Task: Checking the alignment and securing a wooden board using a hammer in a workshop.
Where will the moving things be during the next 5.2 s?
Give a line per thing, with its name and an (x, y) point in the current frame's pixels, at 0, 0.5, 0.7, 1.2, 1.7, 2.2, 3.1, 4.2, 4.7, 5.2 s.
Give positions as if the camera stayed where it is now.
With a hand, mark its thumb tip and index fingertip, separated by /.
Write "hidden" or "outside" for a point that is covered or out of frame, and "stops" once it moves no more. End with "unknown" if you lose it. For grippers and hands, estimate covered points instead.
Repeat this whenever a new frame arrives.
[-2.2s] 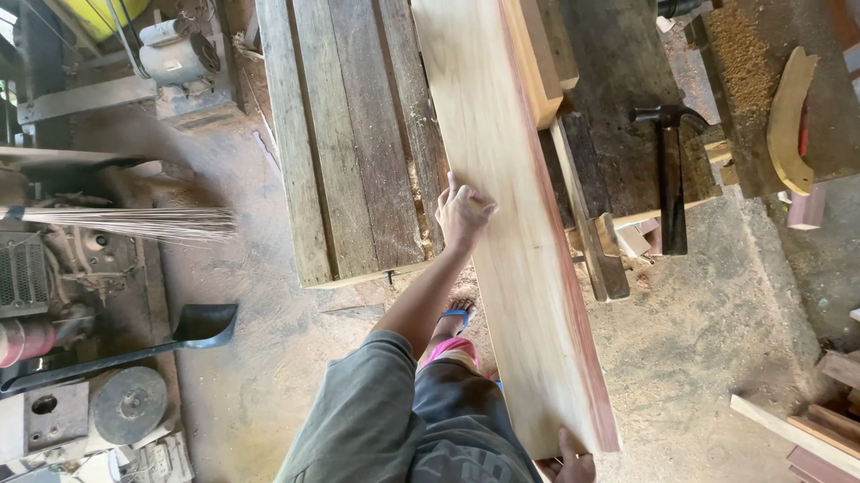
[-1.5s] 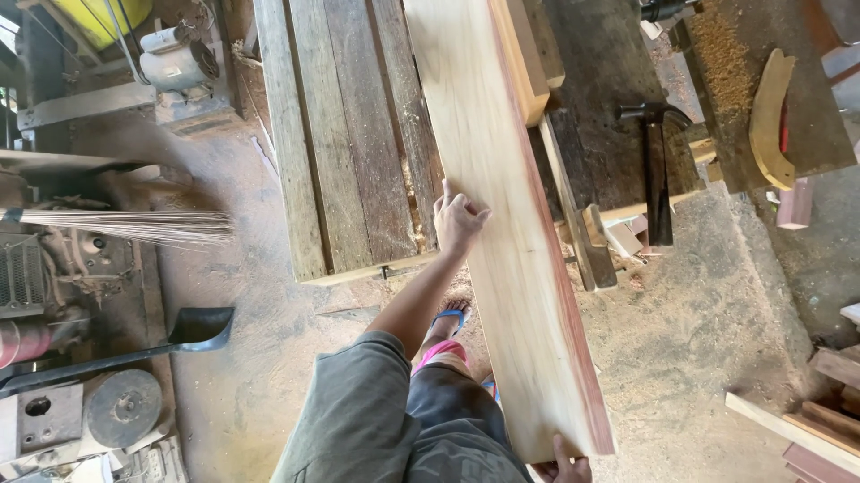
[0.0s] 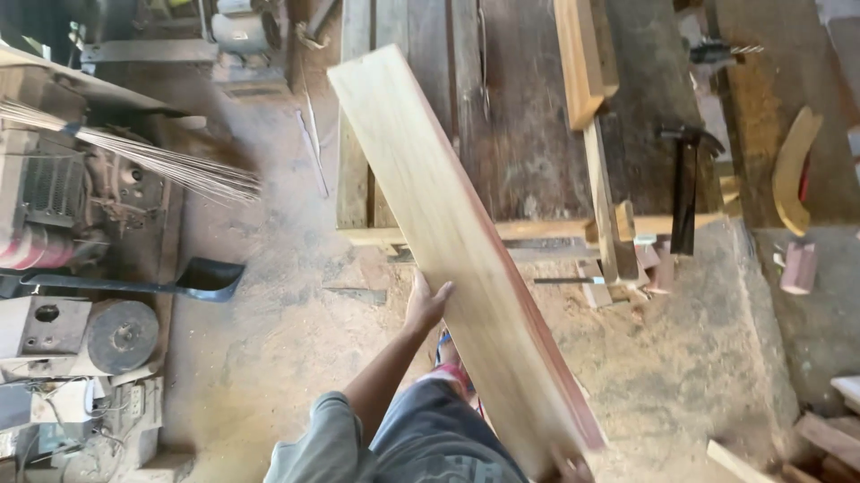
pale wooden board with reddish edge: (454, 255) (399, 119) (396, 112) (388, 86) stops
claw hammer with dark handle: (685, 181) (685, 181) (685, 181) (677, 171) outside outside hidden outside outside outside
long wooden saw fence: (586, 74) (586, 74) (586, 74) (570, 38) (556, 9) (545, 24) (538, 27) hidden hidden (530, 71)
left hand: (449, 286)/(426, 274) (397, 266)/(374, 252) (417, 236)/(396, 220) (613, 162)/(561, 143) (584, 144)/(558, 137) (581, 157)/(547, 148) (577, 159)/(542, 151) unknown
right hand: (551, 462)/(549, 454) (660, 307)/(649, 314) (719, 281)/(748, 290) (672, 214)/(676, 218) outside outside outside outside outside outside

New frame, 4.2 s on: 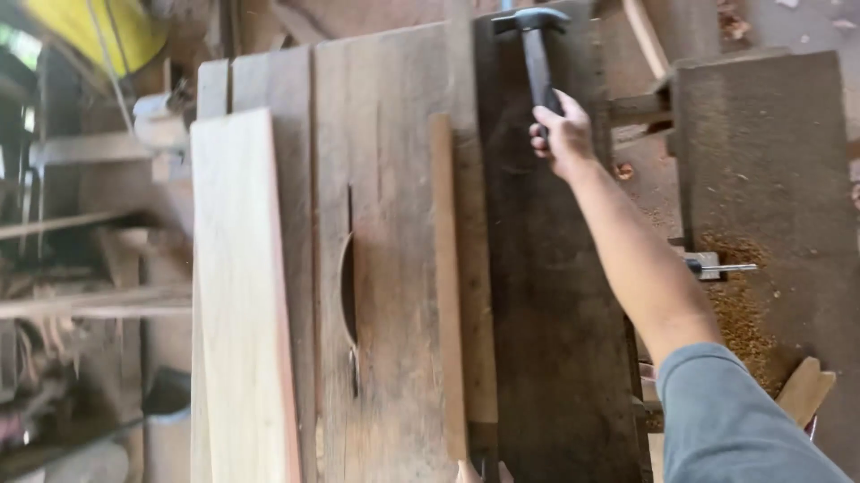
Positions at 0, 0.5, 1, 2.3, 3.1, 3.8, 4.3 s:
claw hammer with dark handle: (537, 64) (534, 50) (540, 87) (528, 71) outside outside outside
long wooden saw fence: hidden hidden (464, 281) (457, 282) (474, 410) outside (521, 480)
right hand: (539, 107)/(545, 91) (520, 91)/(545, 64) (541, 130)/(546, 111) (530, 111)/(531, 83) outside outside outside

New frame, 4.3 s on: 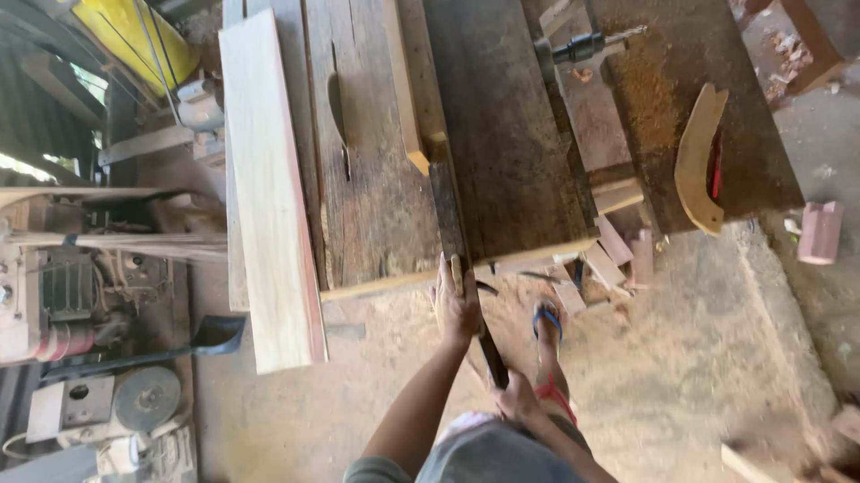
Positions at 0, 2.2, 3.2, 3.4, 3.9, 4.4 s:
claw hammer with dark handle: (489, 342) outside outside (499, 69) (511, 231) (516, 300)
long wooden saw fence: (417, 81) hidden hidden (402, 77) (390, 108) (419, 128)
right hand: (492, 386)/(493, 382) outside (485, 22)/(488, 12) (526, 107)/(528, 84) (553, 285)/(562, 284) (566, 352)/(580, 348)

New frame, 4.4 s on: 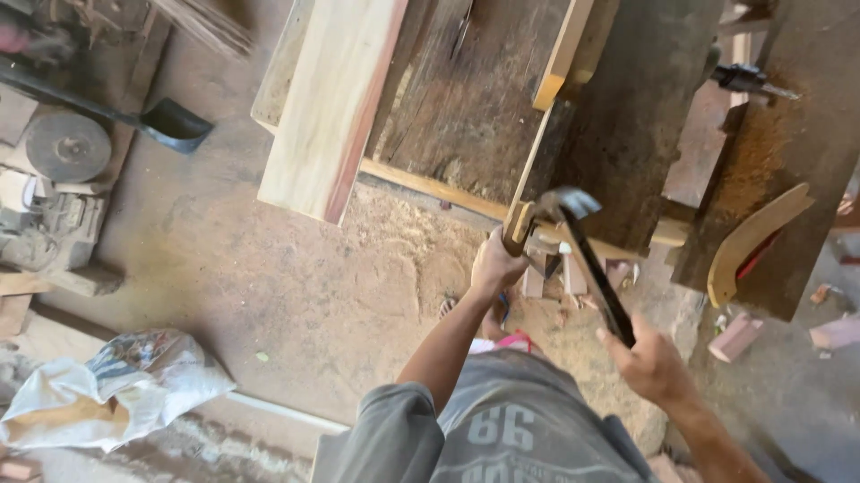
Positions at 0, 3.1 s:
pale wooden board with reddish edge: (343, 60) (462, 265)
claw hammer with dark handle: (591, 262) (618, 191)
long wooden saw fence: (578, 34) (589, 13)
left hand: (525, 249)/(509, 225) (445, 191)/(428, 155)

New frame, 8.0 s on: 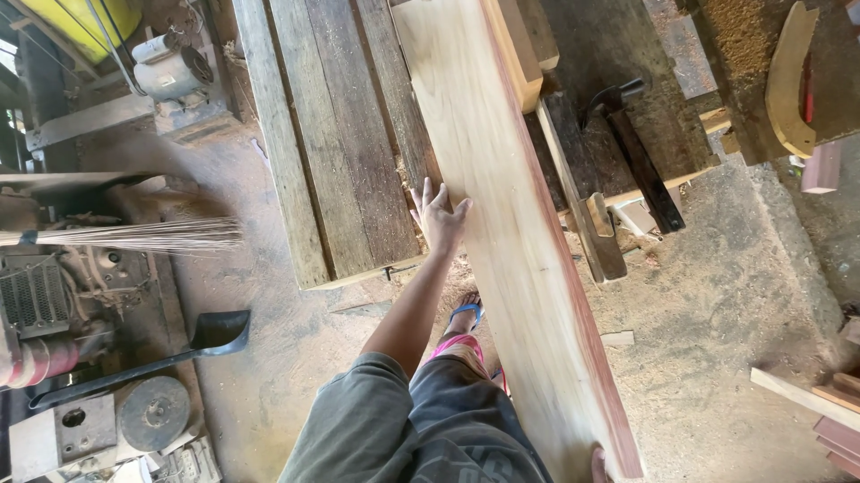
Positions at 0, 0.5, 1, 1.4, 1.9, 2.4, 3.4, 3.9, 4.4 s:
pale wooden board with reddish edge: (508, 235) (505, 214) (501, 208) (502, 201) (501, 193) (497, 191) (485, 168) (481, 155) (481, 155)
left hand: (471, 201)/(443, 185) (468, 194)/(441, 179) (466, 186)/(438, 171) (463, 178)/(437, 163) (460, 168)/(433, 153) (458, 188)/(437, 170) (458, 194)/(438, 178) (453, 179)/(433, 164) (468, 231)/(451, 213)

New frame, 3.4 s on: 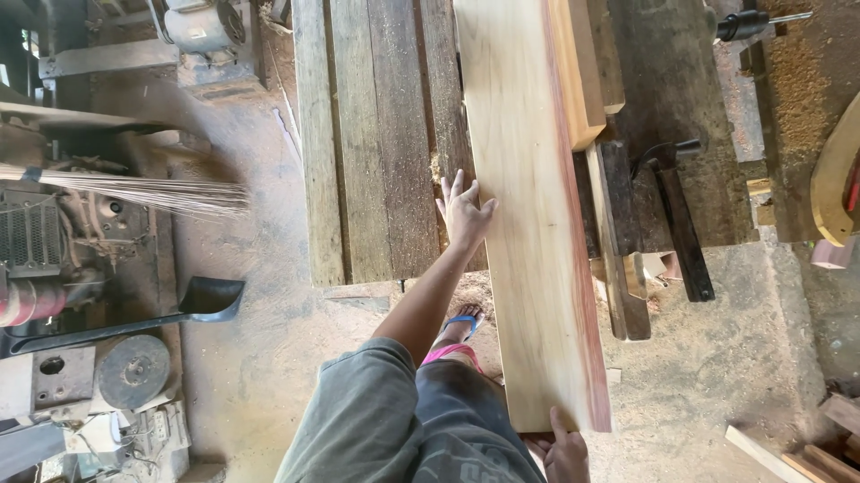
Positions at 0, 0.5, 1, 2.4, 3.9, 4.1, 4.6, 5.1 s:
pale wooden board with reddish edge: (527, 181) (525, 167) (526, 167) (529, 144) (433, 79) (371, 118) (352, 148) (358, 178)
claw hammer with dark handle: (679, 215) (679, 215) (679, 215) (679, 215) (679, 215) (679, 215) (679, 215) (744, 329)
long wooden saw fence: (586, 83) (586, 83) (586, 83) (586, 83) (586, 83) (586, 83) (586, 83) (627, 96)
left hand: (495, 203)/(476, 183) (493, 187)/(474, 167) (501, 243)/(485, 221) (506, 267)/(489, 239) (399, 164)/(401, 147) (346, 205)/(353, 192) (373, 285)/(361, 294) (645, 298)/(602, 263)
right hand: (558, 409)/(548, 409) (550, 394)/(544, 395) (549, 390)/(536, 397) (542, 341)/(534, 337) (456, 253)/(446, 259) (450, 335)/(450, 336) (679, 255)/(719, 227) (713, 335)/(701, 337)

